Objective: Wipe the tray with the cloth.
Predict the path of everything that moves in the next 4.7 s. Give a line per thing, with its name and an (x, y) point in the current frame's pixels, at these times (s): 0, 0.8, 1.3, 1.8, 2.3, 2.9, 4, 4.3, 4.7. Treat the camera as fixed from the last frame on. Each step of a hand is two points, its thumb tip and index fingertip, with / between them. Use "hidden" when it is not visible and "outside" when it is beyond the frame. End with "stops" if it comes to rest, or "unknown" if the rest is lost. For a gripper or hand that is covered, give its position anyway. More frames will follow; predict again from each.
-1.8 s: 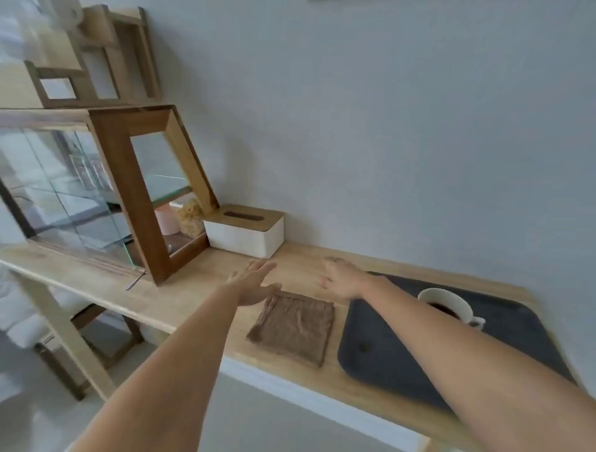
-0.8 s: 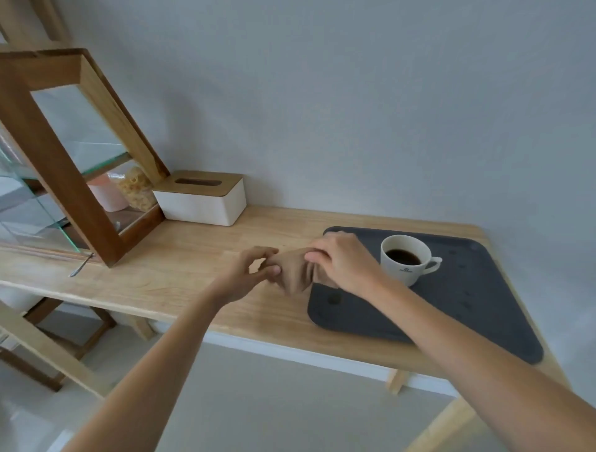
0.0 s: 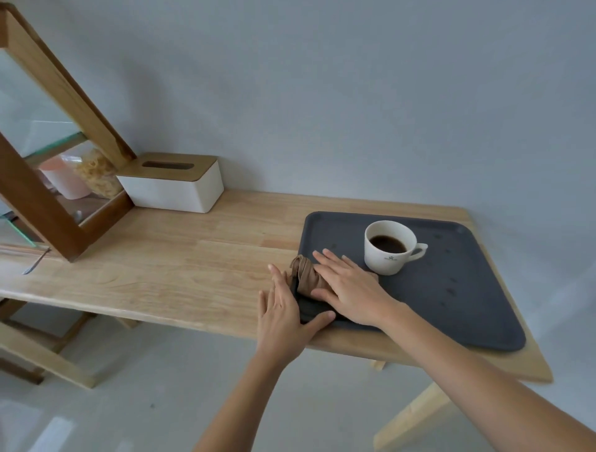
brown cloth: (312, 278) (320, 228) (319, 288) (433, 301) (417, 308) (460, 306) (444, 308) stops
white cup of coffee: (389, 247) (389, 247) (389, 247) (389, 247) (389, 247) (389, 247) (351, 224) (332, 215) (333, 215)
left hand: (335, 310)/(268, 264) (333, 310)/(286, 267) (345, 325)/(285, 268) (345, 322)/(289, 268) (346, 323)/(291, 268) (345, 323)/(291, 268) (348, 240)/(332, 218) (329, 231)/(316, 211) (331, 238)/(317, 215)
right hand: (313, 289)/(312, 260) (317, 232)/(306, 209) (320, 294)/(302, 270) (441, 309)/(419, 282) (421, 314)/(393, 290) (468, 311)/(436, 286) (367, 233)/(365, 213) (347, 225)/(349, 208) (355, 233)/(361, 204)

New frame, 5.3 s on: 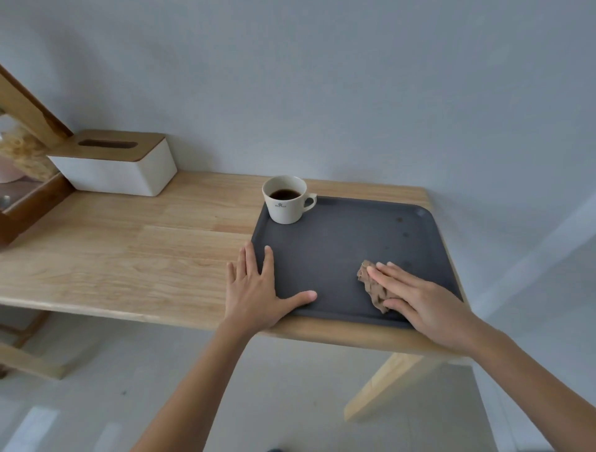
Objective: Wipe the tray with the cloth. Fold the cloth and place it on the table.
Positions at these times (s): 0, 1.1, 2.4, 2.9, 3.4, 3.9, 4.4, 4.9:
brown cloth: (380, 287) (389, 213) (343, 267) (390, 217) (388, 281) (395, 267) (364, 236) (275, 217)
left hand: (313, 291)/(265, 243) (319, 303)/(271, 245) (316, 302)/(273, 244) (318, 300)/(270, 244) (316, 299)/(275, 243) (400, 306)/(394, 257) (359, 200)/(361, 211) (242, 152)/(238, 180)
right hand: (385, 300)/(371, 264) (396, 223)/(391, 204) (353, 273)/(344, 247) (400, 231)/(401, 208) (421, 279)/(414, 251) (413, 260)/(417, 276) (373, 249)/(373, 231) (311, 155)/(304, 165)

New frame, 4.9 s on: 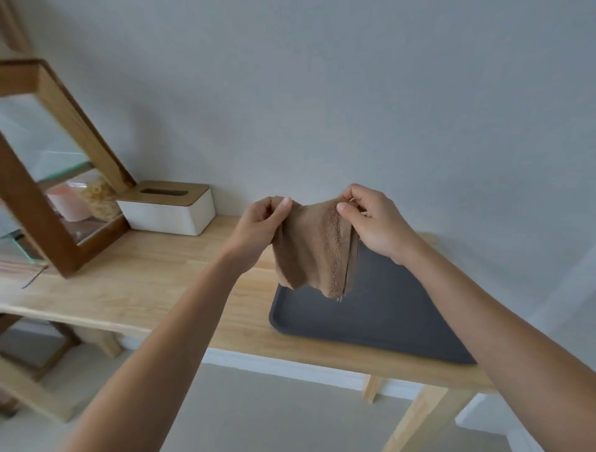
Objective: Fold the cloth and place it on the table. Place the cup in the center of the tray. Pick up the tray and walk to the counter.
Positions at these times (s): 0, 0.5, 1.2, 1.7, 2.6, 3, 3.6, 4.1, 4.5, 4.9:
brown cloth: (317, 247) (224, 227) (228, 290) (244, 288) (244, 288) (244, 288) (244, 288) (244, 288) hidden hidden
white cup of coffee: (313, 237) (313, 237) (313, 237) (313, 237) (364, 263) (369, 269) (367, 270) (413, 276) outside outside
dark gray tray: (372, 303) (372, 303) (372, 303) (372, 303) (372, 303) (372, 303) (368, 296) (403, 302) (587, 378) outside
left hand: (287, 199)/(284, 221) (203, 216)/(208, 217) (216, 314)/(227, 275) (281, 252)/(283, 232) (347, 274)/(343, 258) (355, 279)/(348, 264) (291, 266)/(288, 258) (329, 254)/(331, 245) (473, 281)/(477, 269) outside
right hand: (341, 202)/(336, 210) (255, 221)/(253, 223) (237, 316)/(255, 274) (338, 240)/(341, 224) (387, 271)/(385, 257) (393, 278)/(390, 263) (454, 297)/(453, 284) (516, 326)/(514, 311) outside unknown

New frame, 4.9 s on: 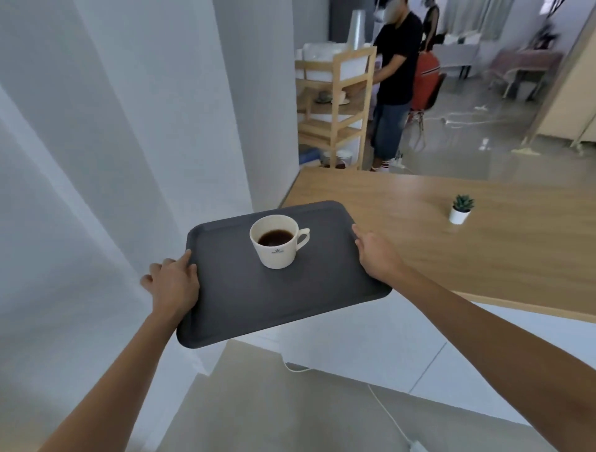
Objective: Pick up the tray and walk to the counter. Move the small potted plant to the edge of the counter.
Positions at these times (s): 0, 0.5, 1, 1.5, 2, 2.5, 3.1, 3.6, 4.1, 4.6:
white cup of coffee: (275, 241) (371, 214) (382, 207) (387, 204) stops
dark gray tray: (277, 270) (369, 236) (378, 225) (383, 228) stops
small succulent in white pot: (461, 210) (461, 210) (461, 210) (461, 210) (461, 210) (461, 210) (450, 185) (352, 159) (312, 165) (313, 156)
left hand: (186, 266)/(188, 253) (306, 216)/(305, 209) (331, 203)/(329, 198) (337, 207)/(335, 202) (338, 206)/(335, 201) (440, 185)/(443, 184) (442, 184)/(448, 186) (346, 157)/(351, 160) (310, 161)/(312, 164) (313, 156)/(312, 158)
right hand: (361, 238)/(355, 223) (441, 227)/(439, 216) (436, 221)/(438, 213) (439, 224)/(441, 216) (438, 223)/(442, 217) (484, 216)/(477, 217) (467, 187)/(461, 187) (364, 157)/(359, 158) (320, 163)/(317, 163) (339, 153)/(340, 151)

